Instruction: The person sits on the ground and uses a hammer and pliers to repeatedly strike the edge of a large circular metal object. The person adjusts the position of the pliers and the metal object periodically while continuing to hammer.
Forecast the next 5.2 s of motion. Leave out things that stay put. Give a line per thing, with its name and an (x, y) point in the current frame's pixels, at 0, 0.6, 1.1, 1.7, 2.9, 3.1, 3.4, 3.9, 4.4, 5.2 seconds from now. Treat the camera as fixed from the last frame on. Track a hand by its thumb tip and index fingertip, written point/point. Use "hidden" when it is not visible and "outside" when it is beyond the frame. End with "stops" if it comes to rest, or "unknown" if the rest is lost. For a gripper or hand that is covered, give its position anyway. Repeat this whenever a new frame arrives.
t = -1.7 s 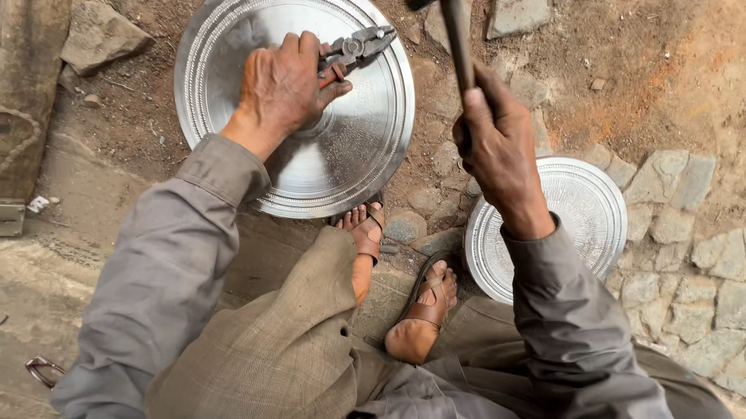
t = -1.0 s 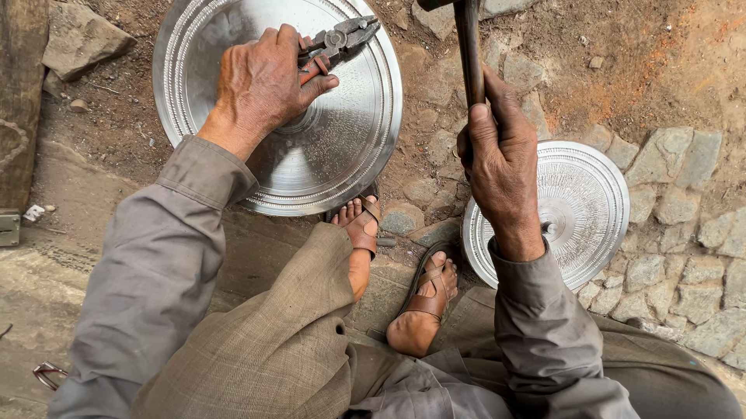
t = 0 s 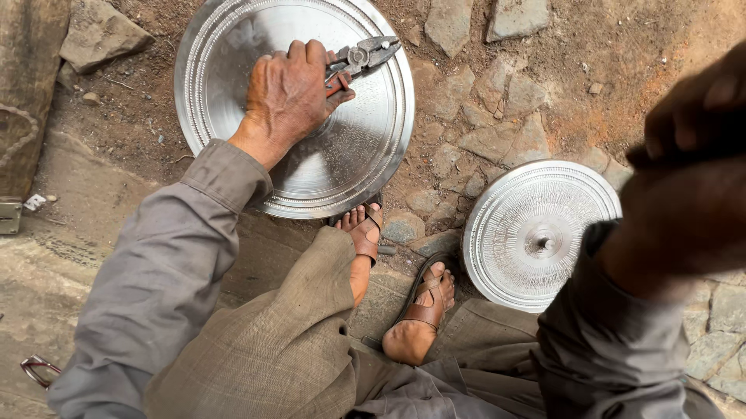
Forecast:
hammer with wooden handle: (699, 142) (535, 99) (514, 98) (464, 69) (679, 196) (495, 73) (508, 82) (501, 100) (507, 100) (517, 101)
left hand: (359, 91)/(313, 63) (359, 99)/(317, 63) (351, 100)/(311, 62) (357, 95)/(318, 61) (353, 99)/(312, 60) (355, 100)/(316, 61) (354, 97)/(316, 57) (351, 104)/(312, 62) stops
right hand: (690, 33)/outside (516, 132)/(506, 110) (505, 133)/(504, 113) (485, 75)/(485, 37) (651, 124)/(645, 60) (487, 70)/(490, 29) (509, 122)/(499, 96) (503, 133)/(498, 99) outside (518, 139)/(515, 103)

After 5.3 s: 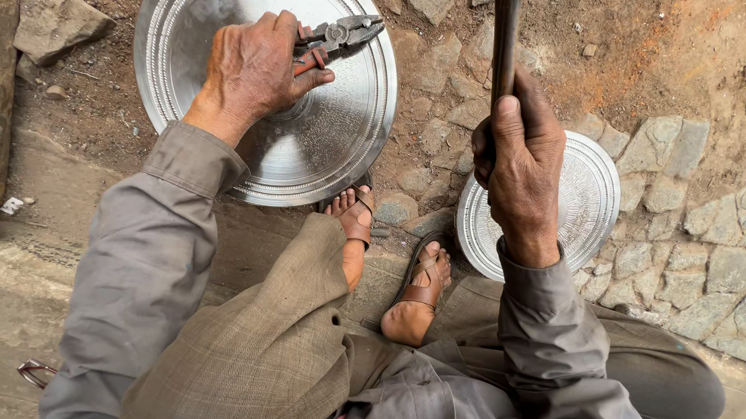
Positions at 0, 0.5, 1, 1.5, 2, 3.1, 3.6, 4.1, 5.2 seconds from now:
hammer with wooden handle: (504, 65) (548, 54) (446, 61) (485, 80) (476, 82) (481, 81) (482, 83) (577, 56) (483, 92)
right hand: (508, 105)/(504, 67) (569, 113)/(557, 66) (459, 98)/(451, 76) (484, 119)/(476, 107) (478, 121)/(475, 106) (483, 120)/(480, 87) (484, 123)/(483, 88) (567, 126)/(552, 77) (476, 127)/(468, 113)

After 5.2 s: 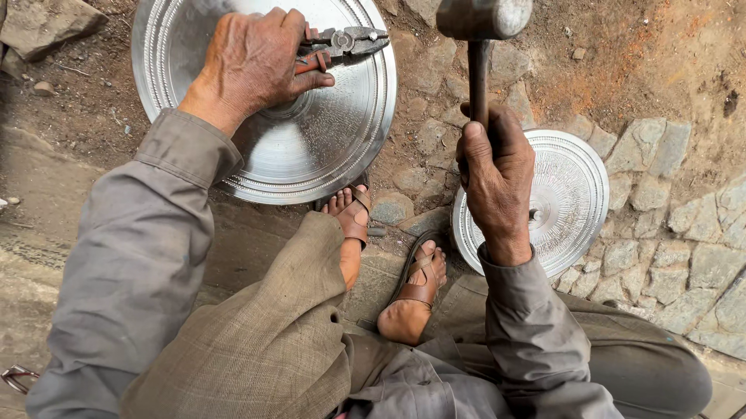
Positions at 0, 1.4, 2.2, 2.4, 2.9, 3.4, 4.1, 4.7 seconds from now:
hammer with wooden handle: (479, 91) (451, 69) (491, 94) (684, 207) (508, 72) (483, 98) (430, 77) (482, 102)
right hand: (472, 125)/(465, 111) (464, 100)/(452, 82) (504, 130)/(490, 99) (713, 134)/(689, 52) (512, 114)/(496, 87) (489, 135)/(484, 107) (450, 98)/(439, 75) (488, 141)/(480, 114)

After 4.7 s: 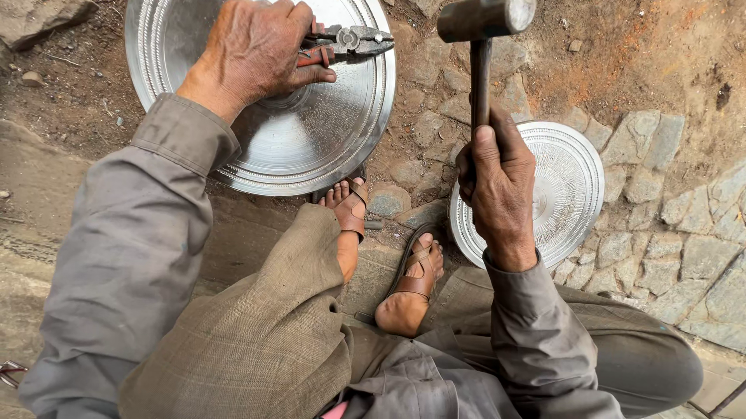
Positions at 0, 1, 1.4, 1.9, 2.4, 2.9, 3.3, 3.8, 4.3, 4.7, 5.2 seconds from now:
hammer with wooden handle: (480, 93) (454, 74) (473, 98) (542, 78) (424, 92) (480, 104) (484, 102) (411, 82) (476, 120) (484, 113) (483, 114)
left hand: (333, 79)/(301, 30) (339, 75)/(315, 36) (334, 82)/(302, 32) (334, 83)/(297, 33) (337, 83)/(306, 38) (333, 83)/(295, 36) (332, 85)/(296, 34) (337, 79)/(308, 29) (332, 85)/(300, 38) stops
right hand: (486, 132)/(478, 106) (469, 113)/(457, 93) (482, 134)/(466, 114) (551, 145)/(532, 105) (449, 125)/(440, 112) (488, 145)/(475, 121) (495, 144)/(482, 115) (443, 106)/(435, 84) (482, 155)/(468, 132) (487, 152)/(473, 130) (493, 149)/(478, 122)

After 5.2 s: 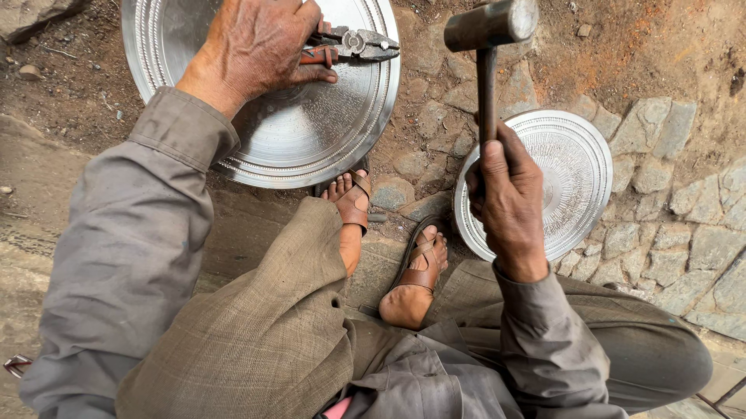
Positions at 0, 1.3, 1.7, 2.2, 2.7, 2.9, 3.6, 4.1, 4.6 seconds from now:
hammer with wooden handle: (487, 105) (409, 118) (462, 101) stops
red-handled pliers: (347, 44) hidden hidden outside outside outside (326, 42) (323, 44) outside
large shiny metal disc with center hole: (263, 63) (263, 63) (272, 57) (275, 67) (270, 58) (250, 41) stops
left hand: (329, 80)/(297, 28) outside outside outside (113, 13)/(124, 30) (181, 21)/(160, 27) (334, 90)/(297, 77) (338, 93)/(292, 67) (308, 37)/(250, 4)
right hand: (496, 140)/(481, 113) (399, 149)/(415, 129) (376, 119)/(371, 110) (389, 75)/(387, 79) (391, 45)/(394, 56) (464, 264)/(401, 258) (394, 32)/(379, 15) (372, 26)/(363, 30) (410, 36)/(409, 34)

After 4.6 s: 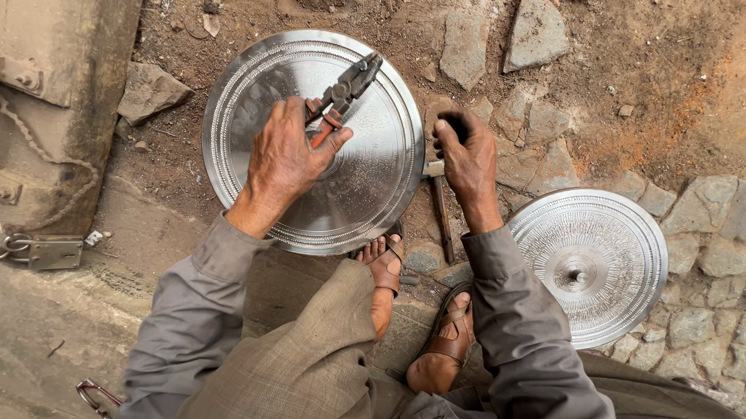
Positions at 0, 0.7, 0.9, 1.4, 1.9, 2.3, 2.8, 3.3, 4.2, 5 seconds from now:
hammer with wooden handle: (439, 204) (443, 184) (450, 167) (518, 94) (472, 99) (464, 103) (467, 95) hidden (459, 67) (683, 54)
red-handled pliers: (340, 95) (327, 70) (328, 69) (330, 70) (332, 67) (333, 68) (334, 71) (347, 68) (341, 62) (348, 68)
left hand: (352, 138)/(311, 113) (341, 108)/(294, 83) (341, 109)/(295, 82) (343, 108)/(298, 82) (344, 108)/(300, 82) (343, 108)/(300, 83) (344, 109)/(302, 85) (353, 94)/(311, 82) (351, 101)/(306, 78) (355, 99)/(311, 83)
right hand: (438, 130)/(438, 126) (435, 195)/(446, 190) (447, 181)/(451, 183) (478, 144)/(474, 131) (461, 145)/(466, 120) (457, 148)/(461, 123) (462, 147)/(471, 110) (505, 55)/outside (494, 123)/(508, 71) outside

